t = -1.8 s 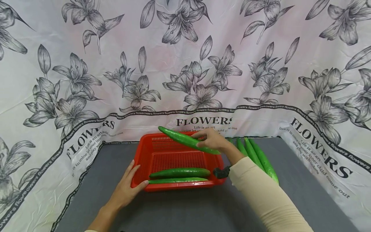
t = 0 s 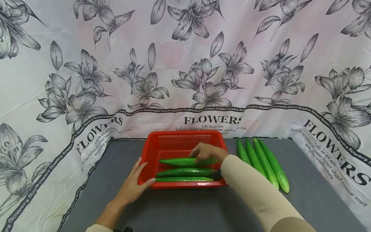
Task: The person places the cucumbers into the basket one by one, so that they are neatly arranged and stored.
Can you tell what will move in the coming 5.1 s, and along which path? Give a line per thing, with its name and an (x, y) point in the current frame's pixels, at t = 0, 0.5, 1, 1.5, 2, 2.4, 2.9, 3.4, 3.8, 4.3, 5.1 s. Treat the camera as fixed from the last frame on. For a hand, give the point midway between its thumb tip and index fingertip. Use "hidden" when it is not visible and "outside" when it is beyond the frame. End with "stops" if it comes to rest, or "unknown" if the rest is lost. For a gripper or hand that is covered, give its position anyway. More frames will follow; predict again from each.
right hand: (196, 159) (195, 158) (198, 155) (203, 150) (217, 146) (234, 144) (265, 143) (279, 146) (284, 149) (284, 153) (279, 159)

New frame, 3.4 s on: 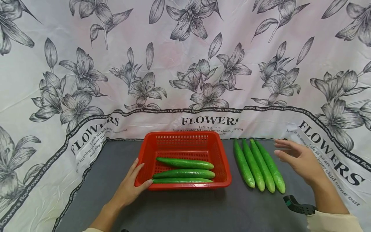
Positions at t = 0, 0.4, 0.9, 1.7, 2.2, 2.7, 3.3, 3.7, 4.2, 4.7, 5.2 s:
green cucumber: (271, 165) (271, 165) (271, 165) (271, 165) (272, 165) (272, 165) (274, 166) (276, 164) (276, 162) (272, 158) (263, 154)
right hand: (276, 146) (280, 150) (280, 153) (276, 159) (273, 161) (273, 162) (276, 162) (278, 160) (278, 159) (274, 155) (267, 151)

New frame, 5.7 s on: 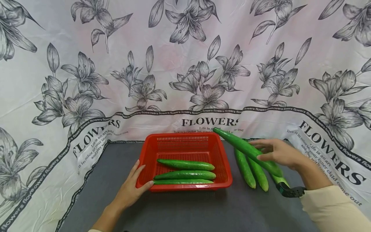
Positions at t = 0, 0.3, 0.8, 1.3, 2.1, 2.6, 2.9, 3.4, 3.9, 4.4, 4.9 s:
green cucumber: (248, 150) (237, 147) (216, 142) (198, 140) (189, 149) (186, 154) (186, 157) stops
right hand: (255, 150) (245, 147) (224, 143) (207, 140) (196, 149) (194, 153) (194, 155) (195, 155) (192, 152) (198, 149) (209, 151)

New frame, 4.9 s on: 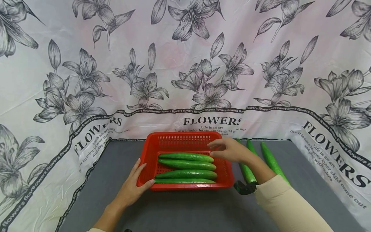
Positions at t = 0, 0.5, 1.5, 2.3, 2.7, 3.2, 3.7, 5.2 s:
green cucumber: (274, 164) (274, 164) (274, 164) (274, 164) (276, 167) (276, 167) (277, 168) (265, 153)
right hand: (211, 151) (230, 153) (270, 152) (274, 157) (273, 159) (273, 160) (275, 162) (264, 150)

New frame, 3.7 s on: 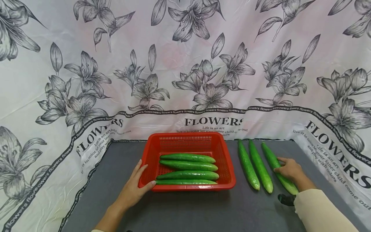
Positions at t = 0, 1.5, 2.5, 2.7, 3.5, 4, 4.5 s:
green cucumber: (278, 169) (266, 154) (219, 132) (209, 131) (186, 136) (184, 143) (185, 148)
right hand: (277, 162) (266, 151) (225, 131) (216, 131) (193, 136) (191, 143) (190, 147)

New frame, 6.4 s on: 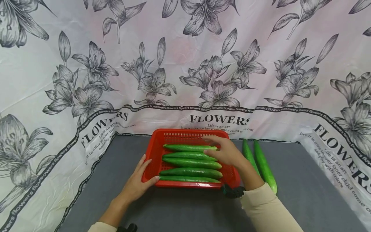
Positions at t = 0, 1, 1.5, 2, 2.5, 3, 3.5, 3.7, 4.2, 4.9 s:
green cucumber: (264, 166) (264, 166) (264, 166) (264, 166) (269, 168) (269, 168) (276, 166) (275, 163) (273, 157) (258, 146)
right hand: (205, 144) (251, 152) (265, 151) (264, 155) (264, 159) (265, 160) (269, 156) (268, 153) (262, 147) (246, 139)

